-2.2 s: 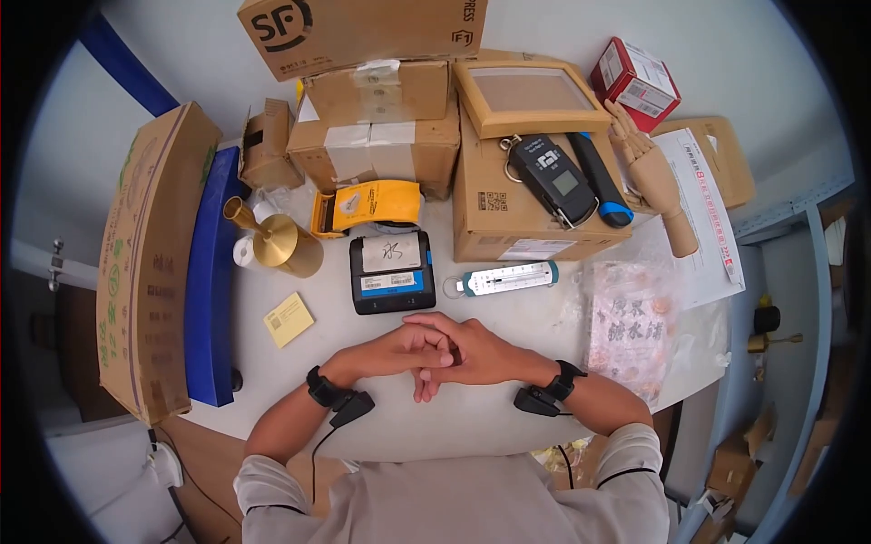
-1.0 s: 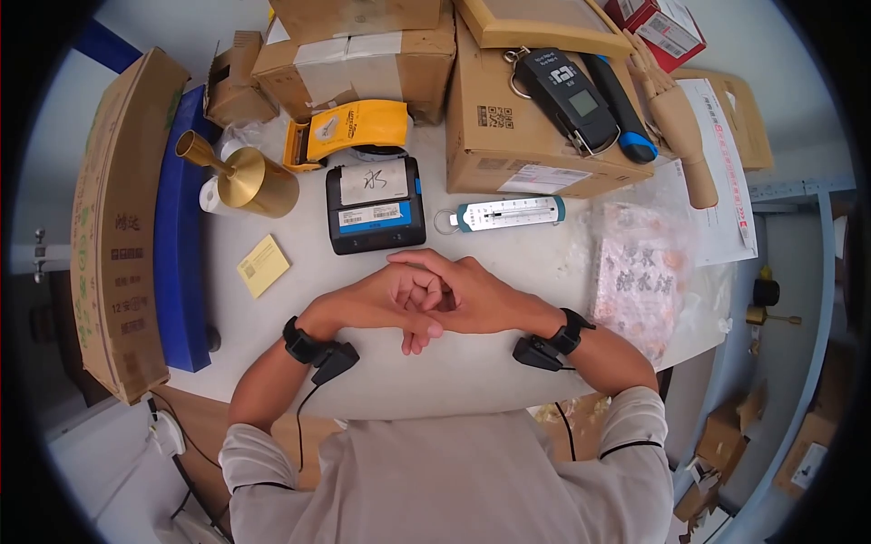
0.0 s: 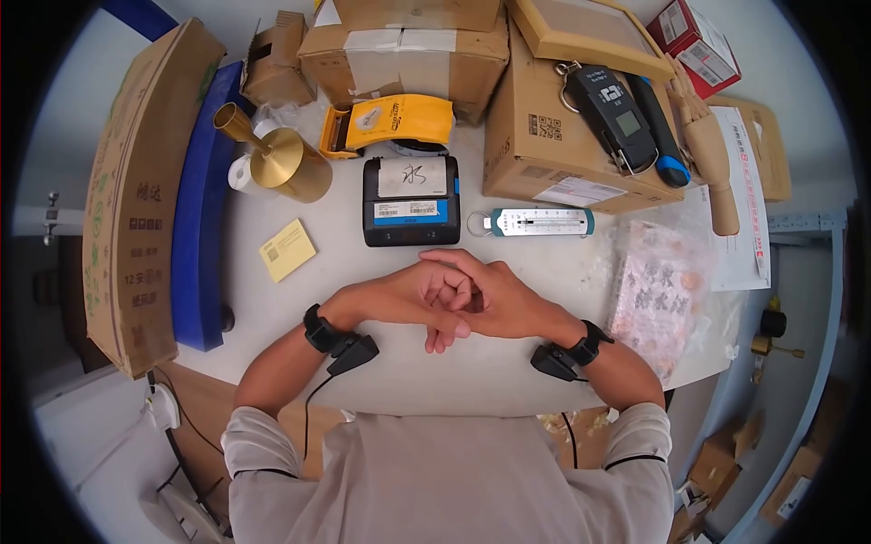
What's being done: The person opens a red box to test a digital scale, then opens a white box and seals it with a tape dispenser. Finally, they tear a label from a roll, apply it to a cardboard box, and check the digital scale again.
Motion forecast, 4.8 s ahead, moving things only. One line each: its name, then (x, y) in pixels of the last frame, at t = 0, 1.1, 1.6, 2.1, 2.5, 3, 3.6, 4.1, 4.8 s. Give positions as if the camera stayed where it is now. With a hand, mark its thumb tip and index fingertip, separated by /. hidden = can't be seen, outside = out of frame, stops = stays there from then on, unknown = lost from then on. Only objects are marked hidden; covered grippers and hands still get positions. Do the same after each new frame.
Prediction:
black digital hanging scale: (614, 117) (614, 117) (614, 117) (543, 240) (486, 294) (480, 283) (481, 286) stops
left hand: (466, 335)/(442, 312) (469, 324)/(441, 308) (470, 298)/(457, 313) (465, 311)/(480, 301) (468, 316)/(485, 315) (474, 308)/(487, 287) (469, 303)/(490, 280) stops
right hand: (444, 322)/(424, 253) (442, 308)/(428, 248) (575, 193)/(609, 140) (542, 281)/(538, 188) (499, 334)/(468, 263) (503, 239)/(475, 243) (522, 235)/(475, 252) (522, 239)/(476, 258) (523, 238)/(473, 261)

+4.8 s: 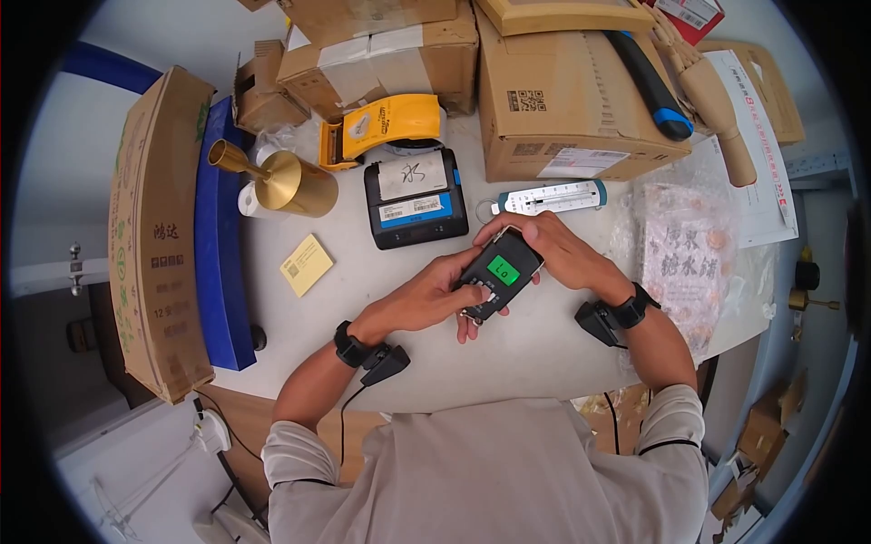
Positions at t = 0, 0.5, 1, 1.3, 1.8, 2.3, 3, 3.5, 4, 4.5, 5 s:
left hand: (486, 294)/(503, 266) (489, 293)/(505, 268) (487, 291)/(504, 261) (489, 292)/(505, 261) (488, 292)/(504, 259) (489, 291)/(505, 259) (488, 292)/(506, 262) (488, 292)/(506, 265) (484, 288)/(504, 264) (481, 276)/(502, 265) unknown

